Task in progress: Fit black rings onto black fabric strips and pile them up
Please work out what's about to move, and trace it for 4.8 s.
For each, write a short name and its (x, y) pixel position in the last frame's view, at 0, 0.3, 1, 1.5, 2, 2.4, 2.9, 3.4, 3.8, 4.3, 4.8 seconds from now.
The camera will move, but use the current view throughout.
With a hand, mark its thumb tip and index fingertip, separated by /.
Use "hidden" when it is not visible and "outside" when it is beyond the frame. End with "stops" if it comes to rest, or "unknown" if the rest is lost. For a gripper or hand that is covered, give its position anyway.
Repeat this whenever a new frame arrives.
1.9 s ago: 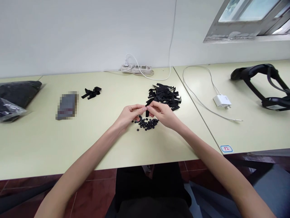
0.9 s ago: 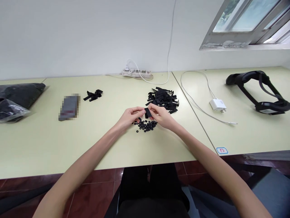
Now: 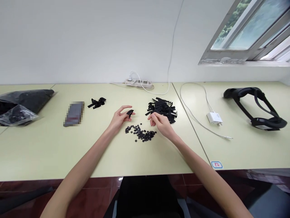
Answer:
black fabric strip: (130, 113) (129, 112) (94, 103) hidden hidden hidden hidden hidden hidden hidden hidden
black fabric strip: hidden hidden hidden hidden (150, 114) (148, 121) (137, 115) (139, 116) (141, 117) (143, 116) (146, 117)
left hand: (133, 114)/(131, 108) (130, 111)/(130, 109) (99, 103)/(95, 99) (103, 101)/(99, 95) (143, 114)/(144, 112) (150, 121)/(148, 118) (139, 112)/(137, 112) (142, 113)/(138, 113) (143, 116)/(144, 113) (145, 120)/(146, 112) (147, 123)/(150, 112)
right hand: (151, 114)/(149, 121) (154, 111)/(152, 118) (158, 117)/(157, 117) (158, 115)/(157, 117) (151, 116)/(152, 114) (147, 121)/(150, 117) (147, 129)/(146, 131) (149, 133)/(148, 133) (147, 129)/(149, 131) (149, 120)/(149, 120) (150, 120)/(150, 120)

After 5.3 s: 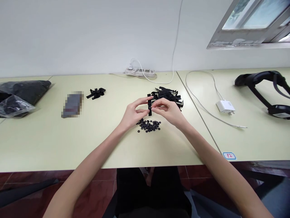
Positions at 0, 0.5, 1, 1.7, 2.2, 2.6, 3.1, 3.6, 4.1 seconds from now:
black fabric strip: (150, 105) (151, 106) (152, 108) (153, 109) (159, 104) (156, 105) (154, 106) (143, 99) (146, 100)
left hand: (151, 111)/(154, 99) (152, 111)/(155, 99) (150, 112)/(158, 101) (152, 107)/(151, 103) (152, 104)/(153, 107) (154, 107)/(154, 111) (155, 108)/(152, 112) (145, 102)/(143, 105) (147, 104)/(145, 107)
right hand: (151, 108)/(152, 108) (150, 109)/(151, 106) (151, 108)/(151, 107) (156, 104)/(155, 106) (157, 100)/(157, 100) (161, 106)/(155, 110) (156, 108)/(152, 114) (156, 120)/(156, 122) (149, 120)/(149, 123)

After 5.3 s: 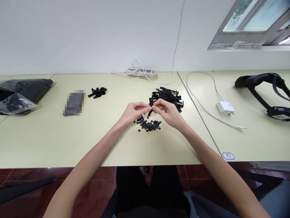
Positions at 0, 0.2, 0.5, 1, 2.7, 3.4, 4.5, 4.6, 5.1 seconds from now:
black fabric strip: (151, 106) (152, 103) (152, 103) (149, 99) hidden hidden hidden hidden hidden
left hand: (154, 108)/(150, 111) (155, 108)/(151, 112) (155, 107)/(150, 112) (151, 103)/(147, 106) unknown
right hand: (152, 107)/(154, 110) (152, 107)/(154, 110) (152, 107)/(155, 111) (153, 105)/(154, 102) (165, 103)/(161, 102) (157, 106)/(151, 104) (150, 112)/(148, 110) (150, 115)/(148, 117) (148, 112)/(147, 115)

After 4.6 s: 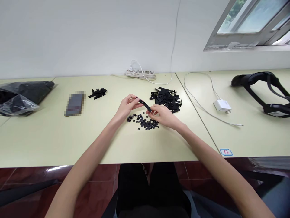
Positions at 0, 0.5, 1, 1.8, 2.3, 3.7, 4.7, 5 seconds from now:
black fabric strip: (145, 105) (143, 104) (146, 107) (147, 103) (147, 106) (152, 98) (150, 109) (146, 102)
left hand: (141, 98)/(137, 101) (144, 100)/(142, 101) (141, 94)/(144, 103) (147, 102)/(143, 97) (148, 103)/(150, 101) (151, 105)/(151, 97) (153, 107)/(151, 111) (147, 101)/(143, 104)
right hand: (149, 114)/(147, 115) (147, 111)/(146, 114) (150, 103)/(150, 104) (147, 107)/(147, 108) (148, 108)/(148, 109) (152, 101)/(152, 102) (155, 107)/(149, 110) (153, 106)/(148, 105)

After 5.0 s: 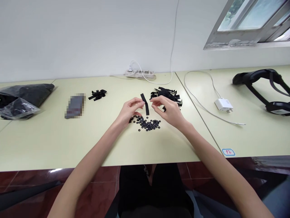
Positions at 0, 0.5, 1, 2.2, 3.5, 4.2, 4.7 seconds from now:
black fabric strip: (145, 104) (144, 103) (147, 107) (148, 108) (145, 107) (144, 110) (144, 105)
left hand: (147, 103)/(143, 106) (146, 103)/(143, 105) (149, 107)/(147, 108) (151, 106)/(149, 109) (150, 109)/(148, 108) (149, 106)/(147, 105) (150, 108)/(148, 104)
right hand: (153, 107)/(148, 106) (147, 117)/(147, 119) (148, 107)/(148, 108) (149, 106)/(154, 112) (148, 107)/(150, 108) (148, 106)/(150, 110) (149, 104)/(152, 108)

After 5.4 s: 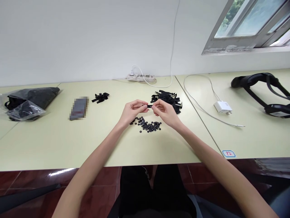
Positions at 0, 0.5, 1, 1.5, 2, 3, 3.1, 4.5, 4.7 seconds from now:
black fabric strip: (149, 106) (115, 91) hidden hidden hidden hidden hidden hidden hidden
black fabric strip: hidden hidden hidden hidden (151, 110) (148, 110) (147, 110) (144, 106) (145, 106)
left hand: (150, 105)/(147, 104) (116, 93)/(113, 93) unknown
right hand: (151, 106)/(154, 109) (155, 103)/(155, 107) (166, 103)/(163, 103) (164, 102)/(158, 102) (153, 107)/(153, 106) (152, 104)/(152, 106) (148, 108)/(149, 111) (153, 122)/(152, 123) (152, 124)/(152, 124)

